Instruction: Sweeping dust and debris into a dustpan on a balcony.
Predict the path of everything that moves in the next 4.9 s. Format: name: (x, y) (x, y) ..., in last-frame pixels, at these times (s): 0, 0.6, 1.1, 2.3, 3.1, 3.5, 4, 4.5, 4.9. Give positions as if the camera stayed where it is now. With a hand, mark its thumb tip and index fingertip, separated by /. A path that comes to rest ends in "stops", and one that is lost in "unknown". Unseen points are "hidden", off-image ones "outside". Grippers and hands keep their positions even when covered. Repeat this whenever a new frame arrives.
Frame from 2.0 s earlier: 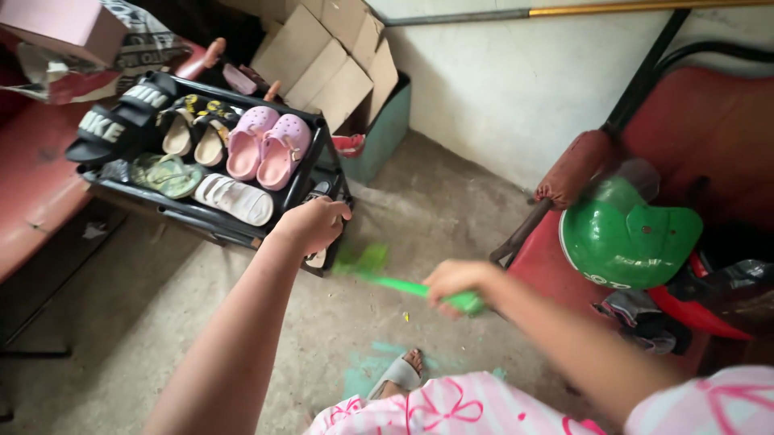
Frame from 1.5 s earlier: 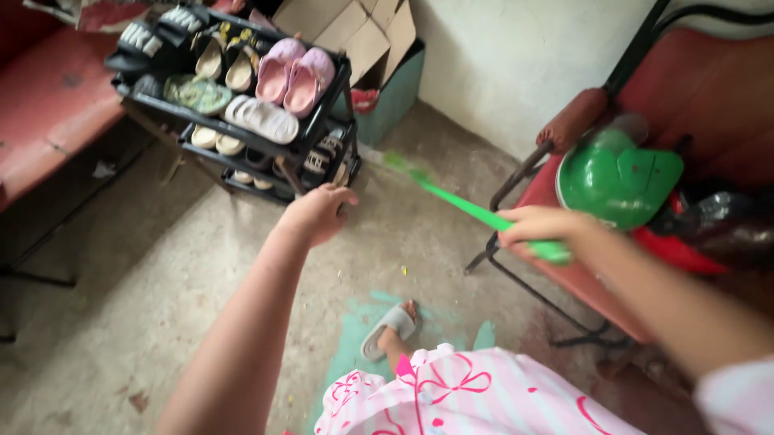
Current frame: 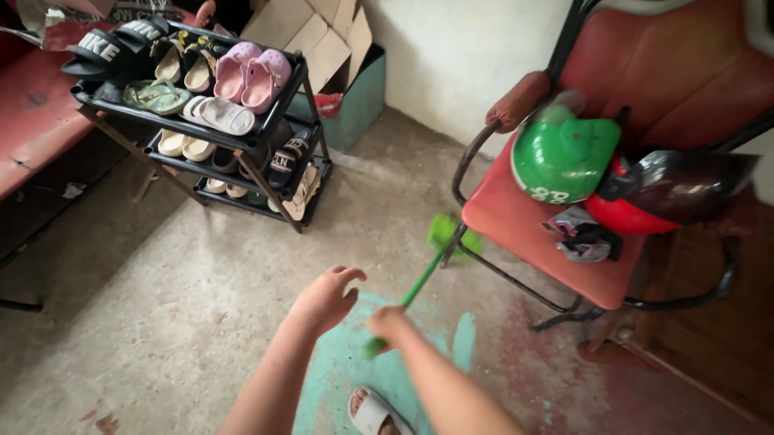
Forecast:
green broom: (423, 278) (463, 309) (446, 312) (413, 430) (389, 360) outside (371, 261) (271, 337) outside
left hand: (355, 290)/(364, 276) (421, 334)/(427, 319) (426, 352)/(434, 329) (371, 425)/(373, 397) (348, 409)/(334, 396) (336, 395)/(340, 373) (355, 325)/(330, 298) (356, 425)/(332, 431) outside
right hand: (413, 309)/(416, 308) (439, 380)/(445, 373) (422, 373)/(418, 369) (443, 404)/(453, 405) (392, 412)/(396, 407) (357, 375)/(344, 383) (374, 287)/(380, 282) (273, 305)/(280, 302) outside

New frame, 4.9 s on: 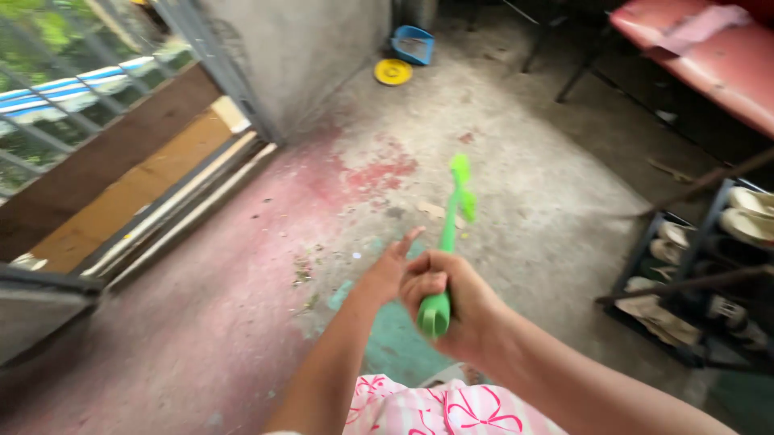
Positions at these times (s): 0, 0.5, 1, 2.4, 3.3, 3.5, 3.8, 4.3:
green broom: (451, 224) (179, 311) (326, 248) (444, 235) (379, 215) (308, 213) (188, 227) (307, 176)
left hand: (422, 270)/(424, 231) (208, 330)/(209, 321) (231, 323)/(233, 316) (346, 281)/(350, 276) (336, 266)/(329, 239) (312, 251)/(296, 212) (222, 266)/(201, 243) (241, 205)/(239, 182)
right hand: (420, 257)/(429, 264) (215, 314)/(225, 316) (374, 240)/(376, 244) (478, 268)/(490, 270) (383, 244)/(391, 245) (317, 252)/(333, 253) (231, 225)/(236, 228) (357, 173)/(354, 177)

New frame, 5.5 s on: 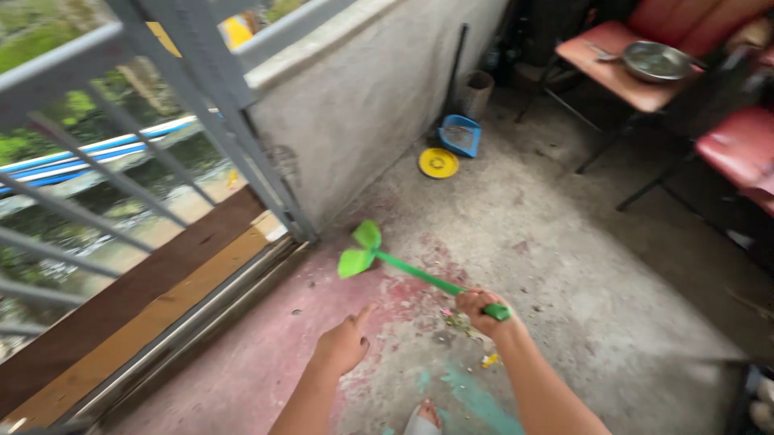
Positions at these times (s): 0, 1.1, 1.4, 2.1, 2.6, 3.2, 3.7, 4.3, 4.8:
green broom: (414, 272) (372, 279) (403, 300) (333, 296) (436, 339) (463, 406) (454, 345) (403, 240) (380, 176)
left hand: (363, 343)/(370, 305) (309, 301)/(321, 276) (352, 292)/(371, 276) (308, 294)/(325, 277) (368, 322)/(387, 308) (399, 346)/(418, 326) (391, 320)/(406, 298) (339, 235)/(355, 221) (360, 195)/(375, 184)
right hand: (470, 290)/(468, 294) (440, 298)/(436, 302) (461, 342)/(452, 344) (373, 330)/(366, 331) (438, 392)/(438, 399) outside (485, 415)/(486, 423) (428, 275)/(425, 278) (395, 200)/(390, 202)

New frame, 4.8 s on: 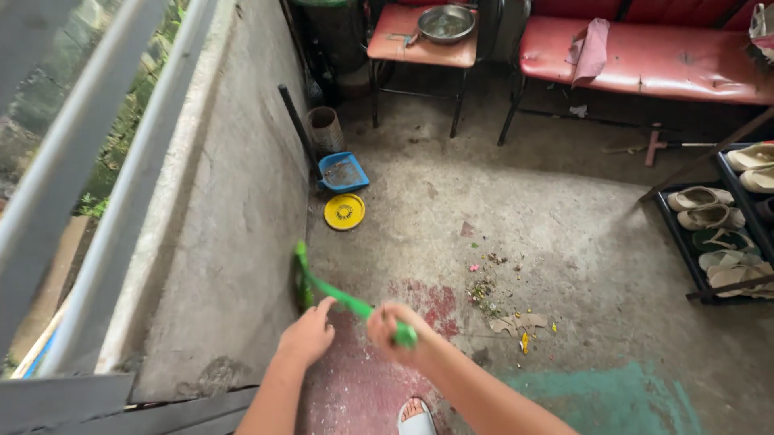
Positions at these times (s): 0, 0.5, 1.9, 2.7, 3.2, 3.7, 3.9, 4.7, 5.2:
green broom: (342, 298) (421, 278) (425, 346) outside (681, 433) outside outside outside outside
left hand: (330, 328)/(332, 302) (357, 303)/(363, 279) (396, 316)/(405, 293) (478, 374)/(493, 354) (512, 370)/(528, 350) (589, 369)/(619, 363) (547, 344)/(574, 340) (564, 309)/(587, 312) (578, 323)/(597, 327)
right hand: (377, 308)/(374, 315) (436, 311)/(436, 313) (484, 368)/(485, 375) outside outside outside outside outside outside

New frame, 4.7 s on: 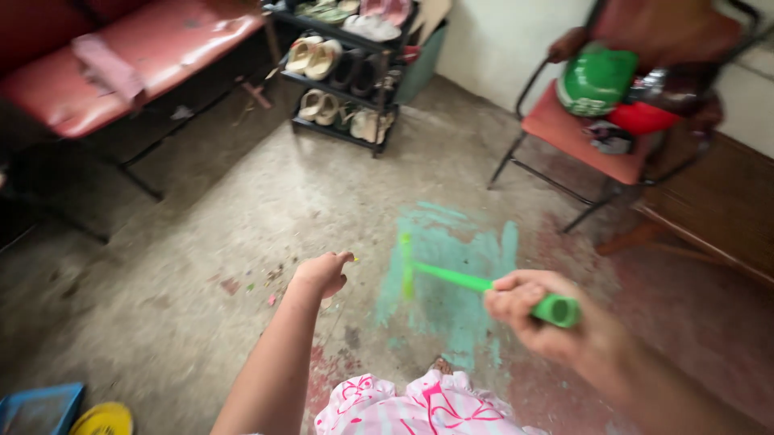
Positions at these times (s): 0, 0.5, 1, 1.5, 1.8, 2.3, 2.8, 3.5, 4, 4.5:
green broom: (457, 279) (521, 298) (492, 266) (506, 229) (436, 260) (579, 284) (441, 322) (345, 198) (297, 230) (203, 186)
left hand: (341, 279)/(351, 259) (355, 280)/(365, 264) (432, 276)/(430, 244) (466, 281)/(459, 256) (430, 281)/(421, 256) (448, 267)/(448, 244) (343, 285)/(341, 264) (253, 273)/(245, 257) (212, 269)/(199, 256) (184, 277)/(172, 264)
right hand: (507, 285)/(509, 290) (497, 324)/(502, 325) (558, 289)/(548, 293) (492, 268)/(499, 267) (466, 293)/(471, 297) (612, 338)/(608, 346) (421, 345)/(430, 351) (382, 222)/(387, 222) (339, 219)/(345, 215) (248, 212)/(251, 210)

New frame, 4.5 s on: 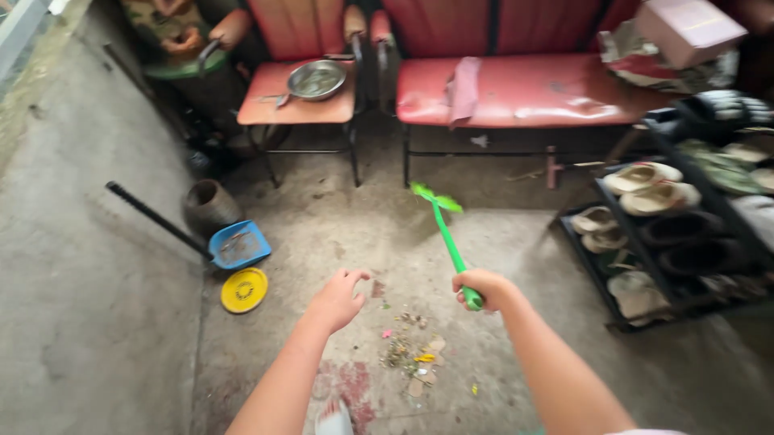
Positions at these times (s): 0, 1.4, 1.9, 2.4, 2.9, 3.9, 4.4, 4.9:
green broom: (447, 239) (256, 192) (199, 174) (242, 181) (244, 180) (200, 194) (205, 216) (177, 242)
blue dustpan with long black handle: (238, 245) (238, 245) (238, 245) (220, 245) (228, 244) (211, 283) (258, 328) (260, 318)
left hand: (361, 298)/(367, 280) (151, 205)/(152, 200) (145, 206)/(136, 195) (147, 208)/(129, 201) (148, 206)/(131, 195) (110, 286)/(94, 286) (157, 320)/(144, 316) (175, 321)/(163, 312)
right hand: (452, 289)/(456, 290) (281, 186)/(286, 188) (222, 194)/(225, 197) (264, 175)/(273, 170) (259, 205)/(269, 198) (238, 198)/(237, 196) (236, 204)/(237, 205) (217, 232)/(213, 232)

